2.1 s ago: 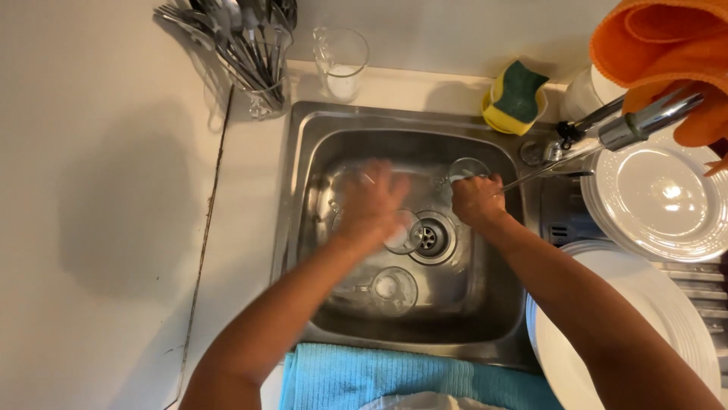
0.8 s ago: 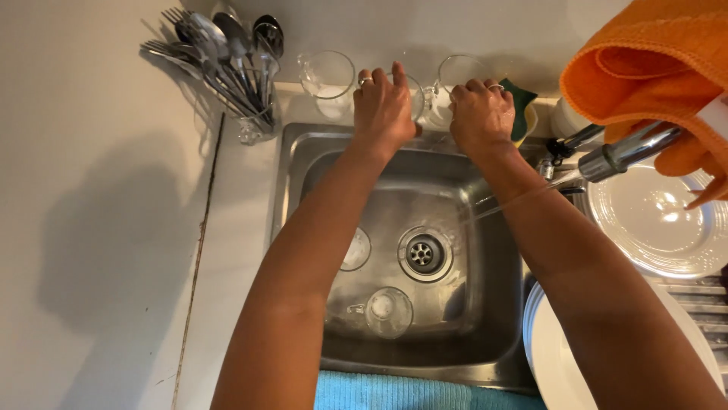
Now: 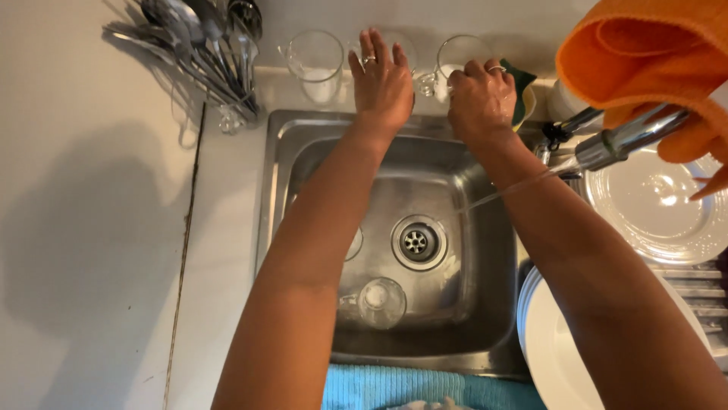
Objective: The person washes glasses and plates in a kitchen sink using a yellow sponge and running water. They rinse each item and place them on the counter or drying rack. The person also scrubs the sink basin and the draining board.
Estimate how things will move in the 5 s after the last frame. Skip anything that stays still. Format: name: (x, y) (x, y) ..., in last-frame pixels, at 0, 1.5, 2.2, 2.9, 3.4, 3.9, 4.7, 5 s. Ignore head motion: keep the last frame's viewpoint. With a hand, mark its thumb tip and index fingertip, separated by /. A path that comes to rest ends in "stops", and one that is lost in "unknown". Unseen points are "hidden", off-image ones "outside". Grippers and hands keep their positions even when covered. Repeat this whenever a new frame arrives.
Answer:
clear glass mug: (354, 243) (260, 160) (205, 154) (193, 161) (199, 162) stops
clear glass mug: (380, 302) (369, 273) (193, 238) (196, 220) (193, 212) (190, 226) stops
left hand: (399, 86)/(395, 44) (377, 312)/(383, 299) (220, 264)/(218, 269) (226, 243)/(223, 246) (233, 219)/(214, 227) (463, 190)/(472, 184) (553, 311)/(509, 283) (538, 305)/(508, 281)
right hand: (464, 99)/(460, 91) (304, 182)/(295, 184) (238, 183)/(247, 179) (241, 187)/(213, 179) (384, 244)/(369, 226) (651, 308)/(646, 298) (673, 334)/(688, 332) (666, 341)/(672, 341)

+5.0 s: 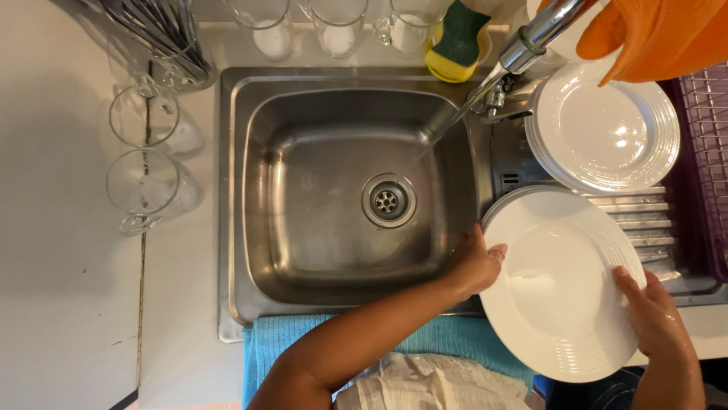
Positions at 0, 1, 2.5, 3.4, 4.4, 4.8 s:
stack of large white plates: (563, 284) (436, 248) (347, 212) stops
stack of small white plates: (604, 128) (604, 128) (604, 128) (607, 132) (541, 224) (384, 215)
left hand: (503, 244)/(476, 227) (374, 215)/(348, 203) (361, 188)/(351, 178) (564, 139)/(527, 125) (482, 250)/(456, 224) (340, 239)/(318, 222)
right hand: (620, 268)/(627, 270) (492, 223)/(509, 218) (465, 200)/(461, 188) (649, 142)/(680, 147) (599, 235)/(615, 221) (425, 221)/(446, 205)

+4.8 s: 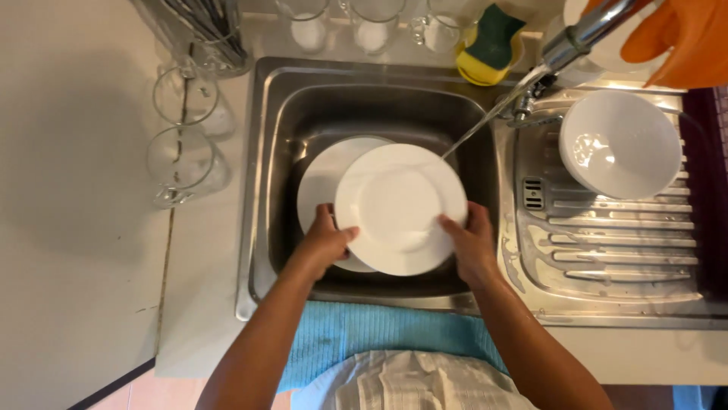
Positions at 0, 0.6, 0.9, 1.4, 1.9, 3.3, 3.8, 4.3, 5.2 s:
stack of small white plates: (400, 208) (370, 202) (371, 201) (367, 202) (367, 202) (367, 202) (367, 202) (367, 202) hidden
stack of white bowls: (621, 143) (621, 143) (621, 143) (621, 143) (621, 143) (382, 198) stops
left hand: (356, 228)/(335, 210) (331, 217)/(315, 202) (336, 212)/(314, 190) (445, 128)/(452, 150) (463, 145)/(453, 155) (345, 180)/(337, 172) (339, 182)/(333, 174) (315, 209)/(301, 193) (404, 191)/(408, 178)
right hand: (441, 217)/(462, 204) (401, 215)/(425, 202) (409, 209)/(431, 196) (458, 136)/(449, 139) (591, 168)/(574, 187) (410, 224)/(408, 221) (612, 166)/(604, 140) (635, 127)/(629, 127) (466, 134)/(452, 140)

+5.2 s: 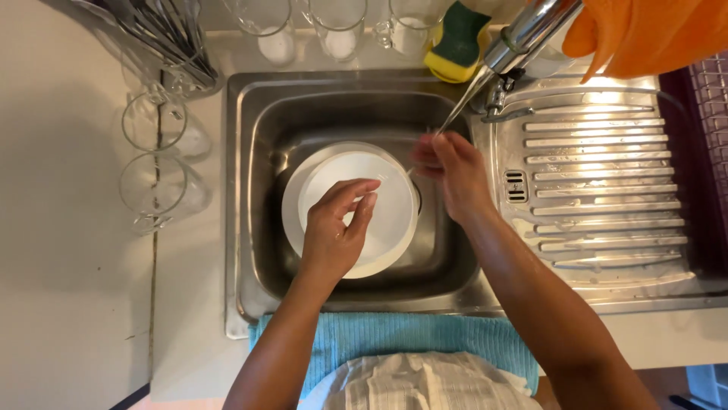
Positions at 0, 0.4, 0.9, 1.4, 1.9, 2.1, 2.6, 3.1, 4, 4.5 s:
left hand: (375, 197)/(379, 184) (374, 120)/(393, 114) (484, 107)/(500, 114) (460, 139)/(471, 138) (444, 148)/(459, 144) (452, 149)/(466, 145) (417, 149)/(432, 143) (423, 125)/(442, 121) (404, 149)/(421, 145) (380, 129)/(408, 124)
right hand: (438, 134)/(425, 140) (445, 96)/(432, 114) (517, 110)/(506, 137) (593, 202)/(603, 186) (505, 228)/(544, 192) (499, 221)/(525, 187) (495, 184)/(519, 146) (476, 204)/(495, 157) (516, 238)/(532, 205) (453, 141)/(435, 141)

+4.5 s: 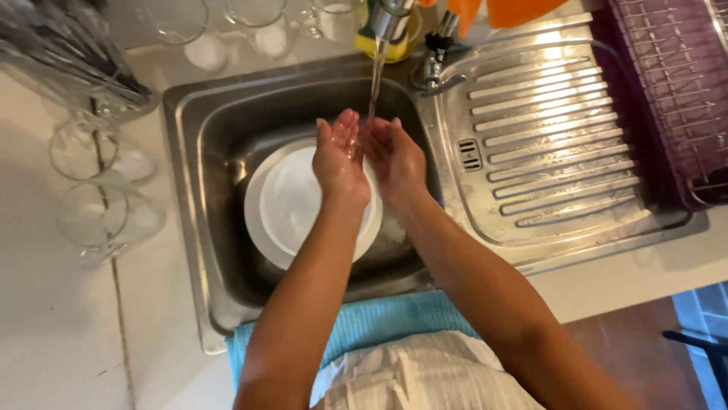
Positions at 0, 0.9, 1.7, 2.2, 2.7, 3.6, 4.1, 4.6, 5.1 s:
yellow and green sponge: (382, 32) (382, 32) (373, 54) (370, 122) (351, 133) (373, 140) (403, 191) (603, 161) (470, 201)
left hand: (318, 122)/(347, 113) (401, 99)/(426, 108) (331, 105)/(336, 106) (361, 97)/(371, 112) (301, 116)/(320, 105) (323, 120)/(349, 118) (328, 102)/(348, 103) (343, 105)/(371, 105) (349, 107)/(376, 106)
right hand: (395, 123)/(378, 125) (488, 123)/(484, 149) (389, 87)/(398, 70) (385, 102)/(367, 102) (372, 99)/(358, 115) (389, 92)/(374, 117) (395, 183)/(401, 169) (572, 182)/(604, 151) (438, 221)/(455, 187)

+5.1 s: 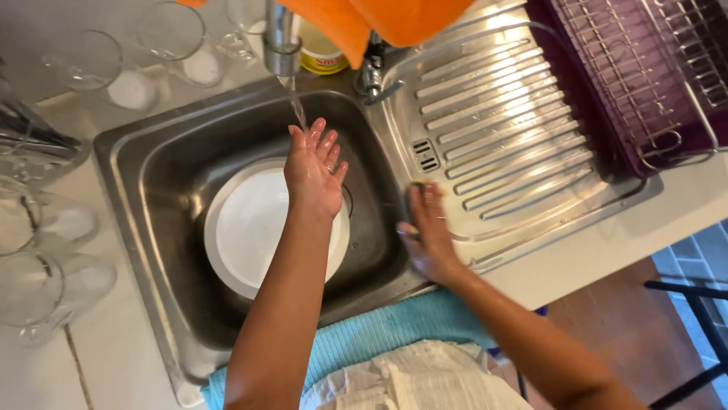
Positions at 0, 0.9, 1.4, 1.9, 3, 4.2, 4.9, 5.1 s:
yellow and green sponge: (421, 208) (412, 189) (510, 105) (475, 109) (382, 173) (525, 192) (368, 214) (357, 211)
left hand: (286, 127)/(318, 119) (279, 132)/(311, 124) (285, 129)/(316, 121) (285, 129)/(315, 119) (276, 136)/(307, 123) (277, 148)/(309, 135) (267, 150)/(301, 136) (264, 153)/(298, 137)
right hand: (402, 226)/(414, 188) (401, 192)/(406, 157) (483, 114)/(510, 88) (484, 104)/(481, 104) (399, 165)/(384, 150) (502, 217)/(522, 180) (363, 215)/(364, 193) (371, 215)/(357, 200)

